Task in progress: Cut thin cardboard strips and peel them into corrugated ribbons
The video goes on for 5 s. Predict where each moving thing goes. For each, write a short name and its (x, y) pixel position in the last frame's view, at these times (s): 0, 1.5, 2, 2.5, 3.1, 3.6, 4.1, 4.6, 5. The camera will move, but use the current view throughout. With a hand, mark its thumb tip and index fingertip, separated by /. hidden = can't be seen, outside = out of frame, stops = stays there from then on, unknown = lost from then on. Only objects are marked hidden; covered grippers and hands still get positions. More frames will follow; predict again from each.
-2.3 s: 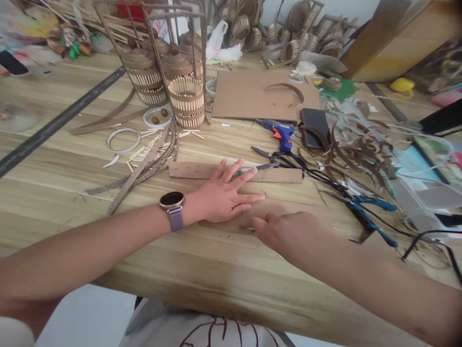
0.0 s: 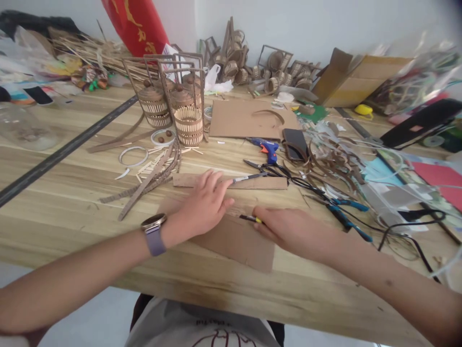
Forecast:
black and yellow utility knife: (257, 221) hidden hidden (274, 235) (251, 227) (279, 238) (304, 246) (254, 227) (285, 243)

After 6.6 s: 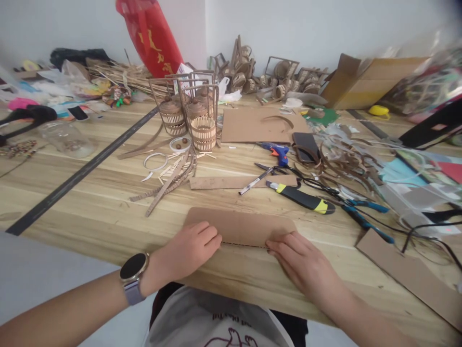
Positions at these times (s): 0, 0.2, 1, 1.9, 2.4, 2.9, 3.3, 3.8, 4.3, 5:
black and yellow utility knife: (301, 198) (301, 198) (301, 198) (294, 193) (316, 183) (446, 126) (348, 195) (324, 233) (353, 264) (357, 265)
left hand: (215, 241)/(216, 241) (216, 242)/(212, 243) (212, 226)/(222, 221) (228, 243)/(244, 232) stops
right hand: (276, 250)/(267, 249) (274, 250)/(266, 246) (269, 234)/(262, 237) (289, 204)/(289, 198) (319, 192)/(311, 184) (418, 128)/(427, 122) (355, 188)/(343, 187) (317, 223)/(309, 234) (339, 247)/(332, 258) (341, 250)/(333, 263)

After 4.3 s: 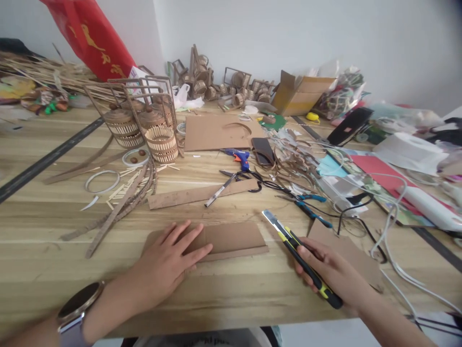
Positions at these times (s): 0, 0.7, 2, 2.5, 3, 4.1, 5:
black and yellow utility knife: (303, 259) (306, 260) (285, 243) (285, 246) (283, 241) (279, 236) (281, 245)
wide rectangular cardboard piece: (211, 241) (209, 242) (208, 235) (207, 235) (207, 234) (203, 249) (200, 264)
left hand: (192, 259)/(212, 247) (192, 255)/(228, 250) (200, 248)/(225, 245) (203, 248)/(227, 242) (210, 248)/(229, 238) (236, 244)/(249, 233) (243, 244)/(255, 227)
right hand: (293, 244)/(291, 254) (294, 247)/(291, 258) (287, 248)/(272, 234) (289, 251)/(273, 237) (287, 247)/(273, 232) (283, 242)/(274, 230) (279, 247)/(270, 236)

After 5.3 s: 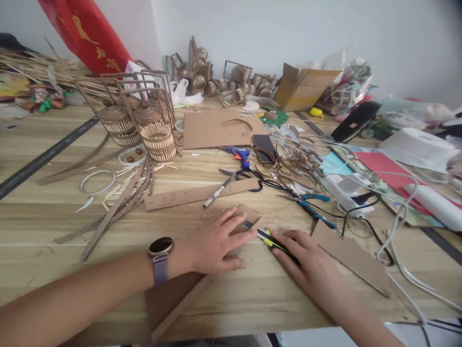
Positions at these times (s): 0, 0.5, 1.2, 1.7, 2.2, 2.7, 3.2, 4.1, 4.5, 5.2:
black and yellow utility knife: (280, 247) (279, 220) (281, 225) (280, 235) (277, 237) (281, 245) (276, 248) (271, 269) (264, 285) (247, 308)
wide rectangular cardboard piece: (198, 269) (213, 253) (214, 260) (213, 262) (214, 260) stops
left hand: (243, 262)/(256, 232) (253, 239)/(255, 207) (255, 240)/(256, 209) (256, 240)/(259, 209) (255, 241)/(259, 211) (246, 258)/(260, 216) (244, 260)/(261, 216) (248, 255)/(261, 217) (251, 250)/(262, 218) (249, 248)/(262, 216)
right hand: (276, 249)/(268, 234) (274, 220)/(267, 210) (279, 228)/(271, 217) (277, 237)/(269, 225) (275, 242)/(266, 228) (276, 246)/(267, 233) (275, 253)/(267, 238) (271, 276)/(260, 256) (265, 290)/(253, 267) (248, 316)/(234, 290)

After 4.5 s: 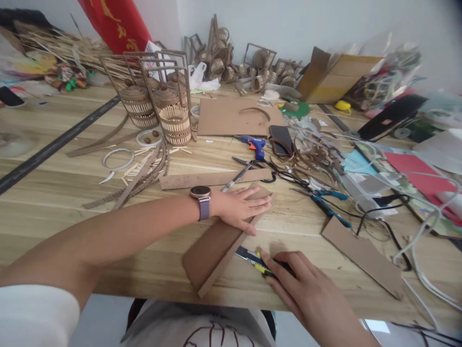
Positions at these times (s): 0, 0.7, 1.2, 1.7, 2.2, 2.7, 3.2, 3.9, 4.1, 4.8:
black and yellow utility knife: (270, 268) (251, 286) (236, 289) (234, 289) (233, 288) (238, 302) (302, 212) (297, 206) stops
wide rectangular cardboard piece: (224, 241) (222, 239) (223, 237) (223, 236) (224, 234) (226, 234) (227, 211) (219, 209) stops
thin cardboard strip: hidden hidden hidden hidden hidden hidden (236, 213) (238, 213) (259, 189) (247, 182)
left hand: (258, 236)/(272, 208) (257, 235)/(272, 207) (256, 233)/(271, 205) (256, 233)/(270, 205) (241, 255)/(255, 235) (239, 253)/(255, 236) (208, 226)/(210, 228) (182, 199)/(189, 204) (178, 190)/(181, 194) (263, 218)/(253, 227)
right hand: (271, 272)/(259, 251) (251, 293)/(240, 269) (241, 299)/(230, 275) (239, 298)/(228, 274) (239, 297)/(228, 275) (250, 311)/(235, 289) (299, 216)/(302, 205) (293, 227)/(286, 231) (308, 226)/(297, 223) (263, 232)/(266, 200)

